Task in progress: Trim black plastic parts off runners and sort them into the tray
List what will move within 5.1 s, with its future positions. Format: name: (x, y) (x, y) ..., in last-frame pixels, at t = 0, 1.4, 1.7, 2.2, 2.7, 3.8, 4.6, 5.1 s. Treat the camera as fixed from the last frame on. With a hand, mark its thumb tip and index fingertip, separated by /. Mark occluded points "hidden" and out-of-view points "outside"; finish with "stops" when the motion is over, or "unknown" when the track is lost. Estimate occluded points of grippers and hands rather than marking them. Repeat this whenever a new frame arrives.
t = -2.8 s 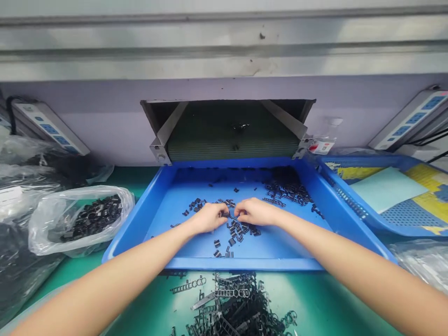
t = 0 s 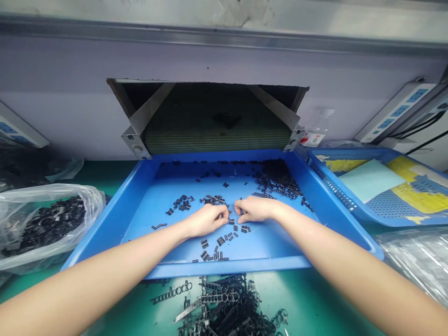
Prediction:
handful of small black plastic parts: (220, 216) (198, 211) (186, 215) (159, 225) hidden hidden hidden hidden
handful of small black plastic parts: (242, 213) hidden (252, 191) (242, 195) hidden hidden hidden hidden
left hand: (226, 221)/(226, 223) (215, 203)/(210, 213) (212, 229)/(203, 231) (171, 213)/(170, 222) unknown
right hand: (239, 224)/(238, 218) (241, 217)/(250, 217) (242, 182)/(255, 184) (229, 191)/(230, 190) outside (220, 190)/(220, 192) (240, 162)/(238, 167) (217, 189)/(219, 189)

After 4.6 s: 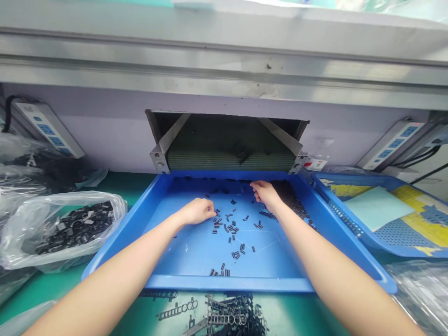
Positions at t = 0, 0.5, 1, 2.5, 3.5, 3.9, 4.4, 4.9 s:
handful of small black plastic clips: hidden hidden hidden (209, 214) (217, 212) (213, 241) hidden hidden
left hand: (219, 215)/(212, 217) (218, 230)/(218, 228) (230, 226)/(222, 224) (180, 206)/(178, 209) (185, 192)/(186, 202) (196, 206)/(192, 208) (179, 215)/(172, 221) unknown
right hand: (249, 182)/(247, 186) (226, 205)/(228, 205) (219, 189)/(220, 188) (202, 215)/(200, 219) (210, 203)/(204, 206) (212, 252)/(213, 253) (313, 254)/(309, 262) (293, 265)/(287, 272)

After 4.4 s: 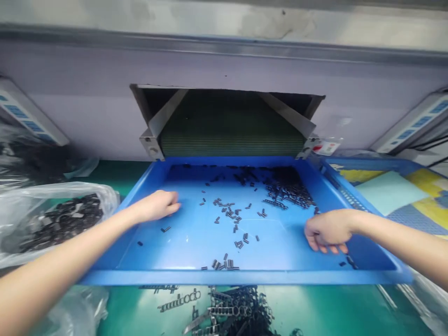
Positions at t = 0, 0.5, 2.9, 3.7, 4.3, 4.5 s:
bunch of black plastic runners: (287, 190) (287, 190) (287, 190) (282, 191) (310, 187) (333, 196)
right hand: (326, 245)/(322, 254) (304, 257)/(298, 266) (205, 239)/(192, 222) (286, 184)/(286, 177) (326, 174)/(322, 162) (347, 177)/(340, 164)

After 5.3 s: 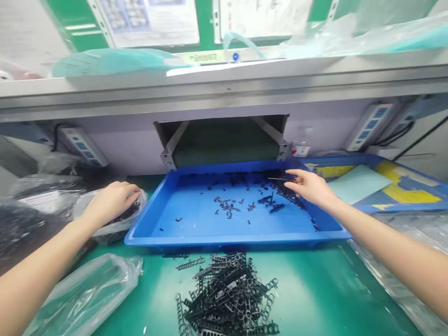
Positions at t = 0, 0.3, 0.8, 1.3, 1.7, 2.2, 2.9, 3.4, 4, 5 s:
bunch of black plastic runners: (282, 193) (280, 197) (270, 200) (307, 216) (309, 300) (299, 302) (299, 302) (299, 302) (299, 302) hidden
left hand: (141, 192)/(141, 195) (233, 185)/(235, 181) (242, 182)/(239, 185) (301, 268)/(307, 270) (286, 218)/(285, 215) (292, 210)/(294, 216) (186, 208)/(179, 215) unknown
right hand: (287, 183)/(284, 174) (279, 182)/(275, 172) (268, 194)/(262, 189) (313, 203)/(301, 195) (342, 308)/(315, 284) (354, 248)/(343, 255) (238, 238)/(222, 234) (250, 199)/(243, 196) (248, 234)/(235, 234) (237, 202)/(230, 198)

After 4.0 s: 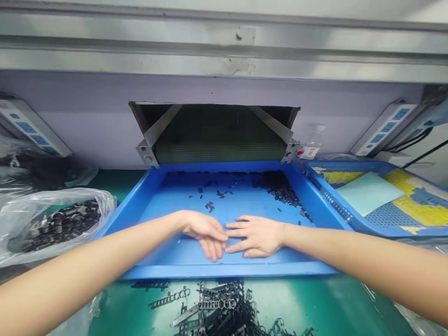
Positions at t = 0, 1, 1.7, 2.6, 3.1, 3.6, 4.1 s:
left hand: (229, 246)/(220, 254) (224, 189)/(220, 189) (189, 170)/(187, 166) (254, 165)/(252, 164) (198, 187)/(200, 184) (189, 190)/(188, 184) (187, 188)/(185, 188)
right hand: (246, 259)/(229, 257) (232, 212)/(223, 206) (212, 248)/(198, 241) (247, 198)/(242, 193) (267, 178)/(261, 176) (262, 202)/(254, 195) (286, 193)/(287, 196)

